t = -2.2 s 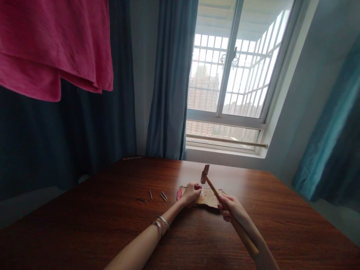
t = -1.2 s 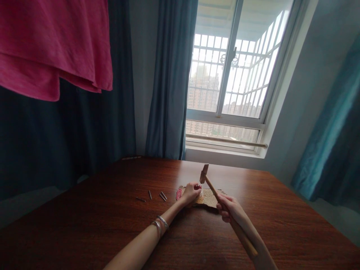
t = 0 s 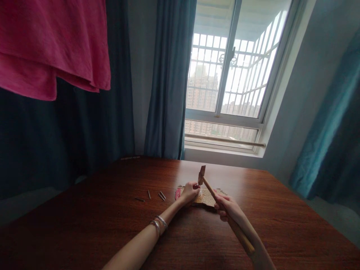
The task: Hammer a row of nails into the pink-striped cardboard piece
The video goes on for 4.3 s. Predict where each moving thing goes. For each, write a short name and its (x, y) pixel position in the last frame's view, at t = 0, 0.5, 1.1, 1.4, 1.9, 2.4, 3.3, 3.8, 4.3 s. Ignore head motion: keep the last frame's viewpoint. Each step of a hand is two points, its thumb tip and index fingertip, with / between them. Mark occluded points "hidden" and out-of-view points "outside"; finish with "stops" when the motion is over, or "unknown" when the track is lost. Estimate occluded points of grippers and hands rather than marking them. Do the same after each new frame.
wooden-handled hammer: (215, 197) (228, 196) (233, 203) (233, 204) (233, 205) stops
thin dark metal nail: (139, 200) (139, 200) (139, 200) (139, 200) (139, 200) (139, 200) hidden hidden (185, 189)
left hand: (199, 189)/(201, 190) (199, 189)/(201, 189) (200, 190)/(201, 188) (200, 185)/(201, 183) (198, 182)/(200, 180) (192, 178)/(195, 182) (144, 199)/(141, 198) (140, 198)/(141, 195) (184, 191)/(183, 194)
right hand: (215, 194)/(214, 197) (224, 194)/(223, 193) (230, 201)/(228, 199) (231, 203)/(231, 201) (232, 204)/(235, 207) (233, 204)/(235, 207) (229, 199)/(227, 192) (228, 200)/(227, 202) (210, 201)/(206, 200)

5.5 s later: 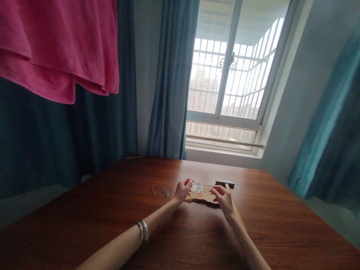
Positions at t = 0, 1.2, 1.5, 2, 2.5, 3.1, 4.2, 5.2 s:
wooden-handled hammer: (233, 202) (233, 202) (233, 202) (233, 202) (233, 202) (233, 202) (228, 191) (219, 192)
thin dark metal nail: (209, 190) (202, 187) (202, 187) (202, 187) (202, 187) (201, 186) (201, 187) hidden
left hand: (193, 181)/(195, 184) (189, 184)/(191, 184) (198, 185)/(197, 179) (203, 186)/(203, 186) stops
right hand: (213, 189)/(212, 190) (204, 186)/(202, 186) (204, 187)/(202, 187) (203, 187)/(202, 188) (203, 188)/(202, 189) (233, 194)/(236, 193) (224, 188)/(223, 188) (216, 192)/(214, 192)

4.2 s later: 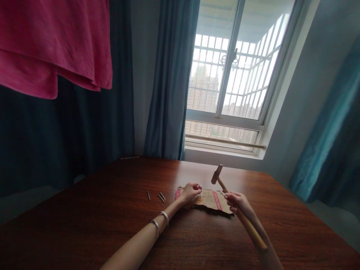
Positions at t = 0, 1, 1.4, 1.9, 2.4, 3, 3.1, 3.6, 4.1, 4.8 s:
wooden-handled hammer: (231, 199) (220, 200) (221, 200) (221, 201) (221, 201) (220, 200) (219, 201) (219, 201) (224, 200) (234, 203)
right hand: (226, 195)/(225, 194) (217, 199)/(215, 199) (218, 199)/(215, 200) (217, 200)/(214, 200) (217, 200)/(215, 201) (217, 199)/(213, 199) (216, 199)/(213, 200) (215, 199)/(211, 197) (221, 196)/(218, 198) (232, 203)/(230, 198)

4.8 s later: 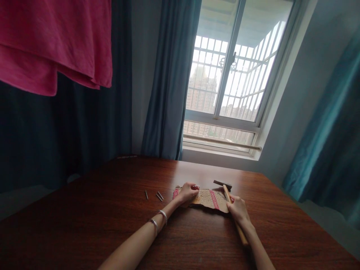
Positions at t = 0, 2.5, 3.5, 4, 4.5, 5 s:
silver metal nail: (146, 195) (146, 197) (200, 201) (202, 200) (202, 187) (202, 189)
left hand: (197, 191)/(199, 191) (147, 196)/(142, 198) (199, 202)/(198, 204) (199, 199)/(199, 201) (189, 173)/(193, 176) (196, 175)/(198, 179)
right hand: (229, 202)/(227, 197) (226, 198)/(222, 195) (201, 202)/(197, 200) (205, 197)/(202, 197) (203, 186)/(201, 187) (202, 188)/(200, 188)

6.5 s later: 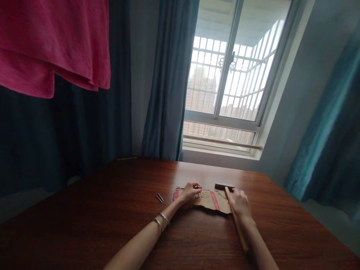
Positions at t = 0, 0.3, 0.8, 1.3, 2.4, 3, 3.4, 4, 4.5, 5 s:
wooden-handled hammer: (232, 207) (233, 207) (237, 203) (220, 200) stops
right hand: (230, 194)/(231, 191) (231, 204)/(233, 206) (235, 198)/(234, 202) (219, 196)/(220, 204) stops

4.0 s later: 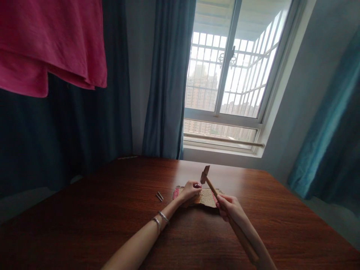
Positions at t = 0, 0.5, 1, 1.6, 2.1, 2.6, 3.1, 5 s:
wooden-handled hammer: (219, 200) (220, 201) (222, 200) (221, 200) (221, 201) (227, 200) (241, 204) (241, 208)
left hand: (201, 189)/(201, 189) (201, 190)/(201, 189) (201, 190)/(201, 189) (201, 190)/(201, 189) (201, 190)/(201, 189) (202, 187)/(202, 183) (194, 173)/(199, 175) (179, 188)/(175, 193)
right hand: (218, 195)/(219, 205) (218, 196)/(219, 204) (219, 195)/(220, 204) (219, 195)/(220, 204) (219, 196)/(220, 204) (221, 196)/(221, 199) (239, 201)/(236, 198) (238, 207)/(238, 207)

